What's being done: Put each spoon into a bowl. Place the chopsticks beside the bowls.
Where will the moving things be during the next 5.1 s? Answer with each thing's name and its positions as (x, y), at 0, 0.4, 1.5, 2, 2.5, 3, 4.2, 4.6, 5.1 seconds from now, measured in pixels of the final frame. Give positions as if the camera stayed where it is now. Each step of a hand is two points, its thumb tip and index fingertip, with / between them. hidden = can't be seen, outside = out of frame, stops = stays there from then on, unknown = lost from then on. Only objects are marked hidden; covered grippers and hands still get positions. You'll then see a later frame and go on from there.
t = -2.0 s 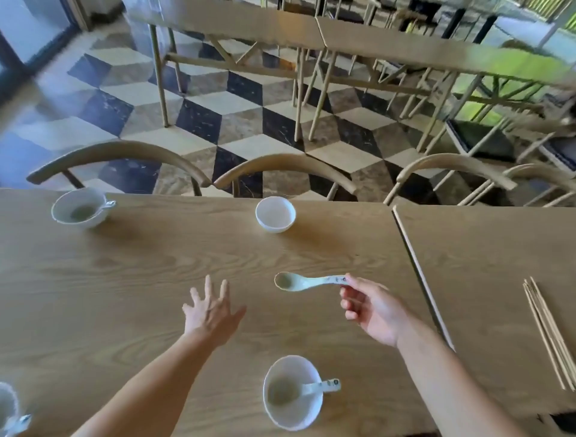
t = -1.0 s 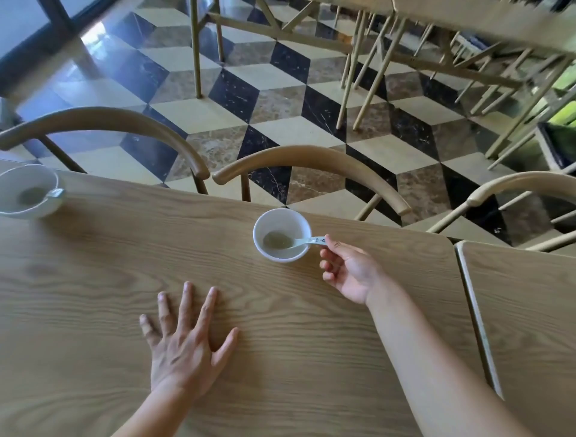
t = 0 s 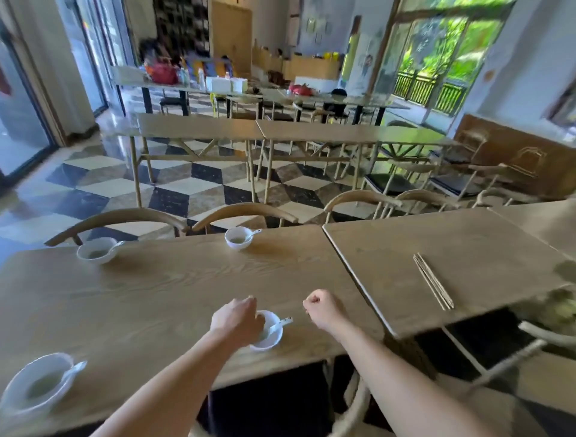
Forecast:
bunch of wooden chopsticks: (433, 281) (433, 281) (433, 281) (433, 281) (425, 286) (407, 289) (393, 411) (349, 394) (304, 357)
left hand: (259, 312)/(252, 311) (281, 385)/(274, 377) (538, 411)/(521, 403) (458, 304)/(453, 306) (421, 289)/(411, 286) (424, 291)/(402, 274) (416, 380)/(412, 382) (367, 352)/(357, 357) (320, 314)/(318, 320)
right hand: (306, 304)/(306, 310) (346, 389)/(354, 402) outside (514, 325)/(521, 334) (443, 278)/(449, 284) (433, 278)/(431, 277) (451, 413)/(444, 422) (404, 384)/(399, 388) (341, 337)/(335, 341)

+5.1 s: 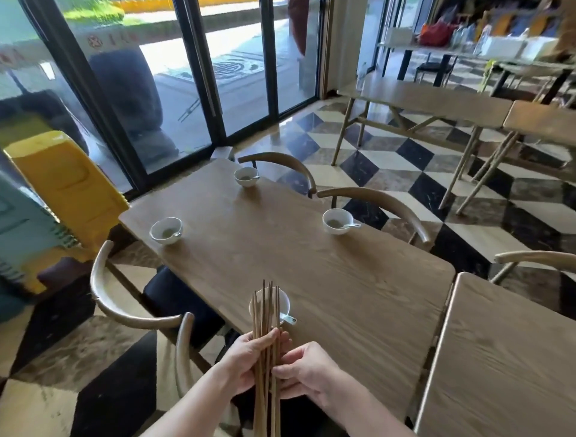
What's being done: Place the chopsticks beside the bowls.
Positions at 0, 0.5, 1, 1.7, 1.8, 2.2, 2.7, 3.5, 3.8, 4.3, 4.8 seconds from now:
bunch of wooden chopsticks: (266, 359) (248, 314) (227, 309) (221, 304) (222, 305) (223, 306) (223, 310) (253, 316) (262, 316) (252, 310) (250, 305)
pair of wooden chopsticks: hidden (325, 342) (309, 343) (313, 342) (314, 341) (313, 340) (315, 338) (320, 334) stops
left hand: (280, 334)/(285, 340) (266, 287)/(271, 293) (246, 285)/(252, 292) (243, 284)/(247, 290) (243, 284)/(249, 291) (245, 285)/(250, 292) (245, 291)/(250, 297) (271, 292)/(278, 300) (280, 289)/(286, 297) (270, 292)/(278, 295) (268, 286)/(275, 292)
right hand: (274, 373)/(273, 372) (309, 339)/(319, 334) (293, 334)/(298, 332) (296, 337)/(297, 335) (296, 335)/(298, 334) (297, 333)/(298, 334) (299, 332)/(301, 333) (275, 313)/(270, 319) (249, 321)/(250, 320) (247, 312)/(247, 311) (240, 312)/(245, 315)

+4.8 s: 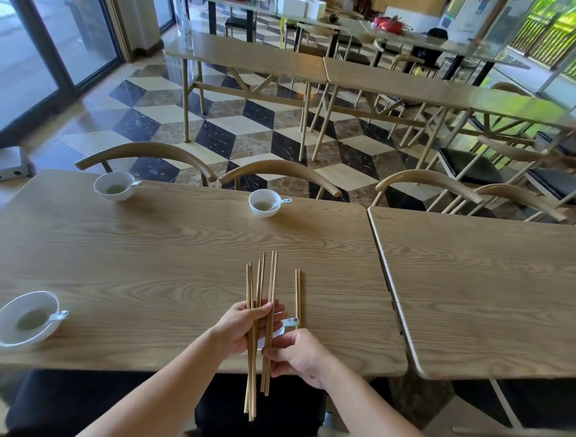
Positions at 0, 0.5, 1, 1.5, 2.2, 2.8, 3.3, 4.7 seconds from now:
bunch of wooden chopsticks: (252, 338) (254, 337) (259, 332) (281, 311) (228, 263) (230, 260) (230, 262) (237, 265)
pair of wooden chopsticks: (270, 324) (275, 317) (279, 313) (300, 292) (301, 230) (298, 227) stops
left hand: (272, 306)/(280, 307) (278, 309)/(284, 308) (282, 307)/(287, 305) (301, 286)/(306, 288) (242, 237)/(243, 246) (244, 238)/(240, 246) (243, 241)/(239, 248) (247, 239)/(251, 240)
right hand: (264, 354)/(263, 352) (269, 350)/(267, 347) (273, 340)/(271, 339) (292, 314)/(290, 316) (298, 244)/(300, 242) (297, 238)/(300, 237) (293, 235)/(297, 236) (304, 239)/(306, 245)

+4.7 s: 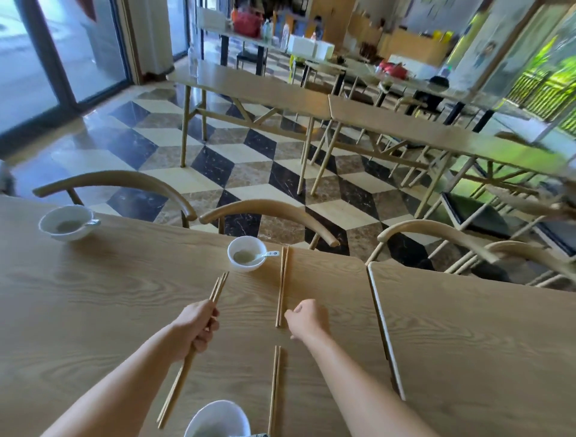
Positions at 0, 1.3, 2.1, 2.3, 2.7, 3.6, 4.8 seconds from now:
bunch of wooden chopsticks: (193, 349) outside outside outside outside outside outside
pair of wooden chopsticks: hidden hidden hidden hidden outside (3, 398) (18, 399)
left hand: (213, 310)/(217, 313) outside outside outside outside outside outside

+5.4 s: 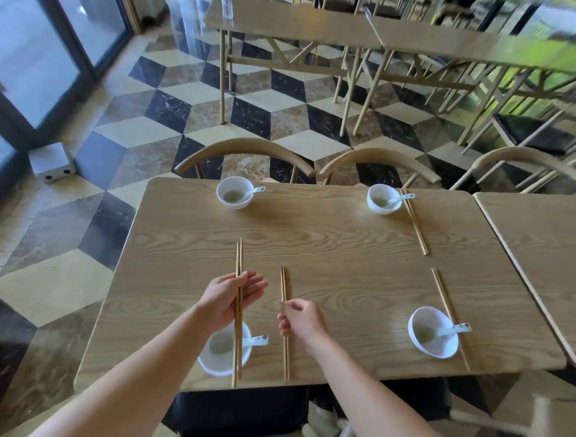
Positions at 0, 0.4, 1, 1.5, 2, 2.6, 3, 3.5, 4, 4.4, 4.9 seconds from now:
bunch of wooden chopsticks: (239, 311) (254, 301) (236, 322) (227, 328) (265, 294) (271, 262) (281, 219) (272, 216) (272, 214) (272, 214) (272, 219)
left hand: (249, 276)/(258, 279) (263, 270)/(270, 271) (246, 288)/(254, 288) (237, 291)/(246, 292) (274, 258)/(280, 259) (278, 230)/(286, 239) (220, 244)/(198, 235) (218, 251)/(194, 239) stops
right hand: (277, 303)/(279, 312) (290, 319)/(299, 324) (281, 336)/(281, 335) (283, 322)/(287, 327) (264, 301)/(269, 311) (276, 271)/(274, 273) (277, 223)/(280, 221) (268, 220)/(276, 222) (270, 219)/(275, 219) (269, 216)/(274, 217) (270, 222)/(274, 221)

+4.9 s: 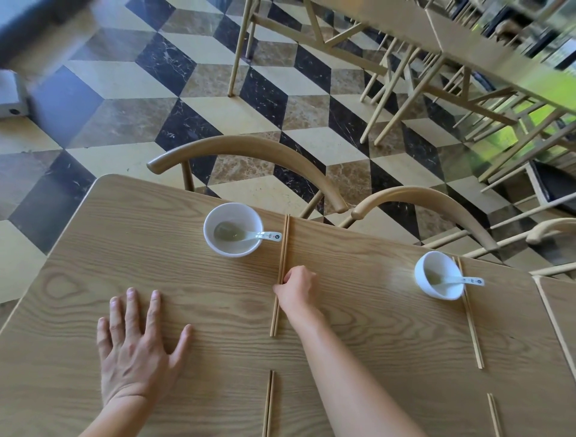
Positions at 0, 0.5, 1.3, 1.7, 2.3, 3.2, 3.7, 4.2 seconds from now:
pair of wooden chopsticks: (268, 405) (268, 405) (268, 405) outside (268, 427) (267, 422) outside outside
left hand: (188, 328)/(152, 298) (188, 329)/(152, 297) (189, 326)/(151, 294) (187, 326)/(151, 294) (187, 340)/(165, 302) outside/(93, 402) outside/(92, 404) outside/(92, 402)
right hand: (278, 285)/(283, 283) (277, 287)/(283, 285) (269, 396)/(282, 405) (263, 421)/(278, 425) outside outside outside outside

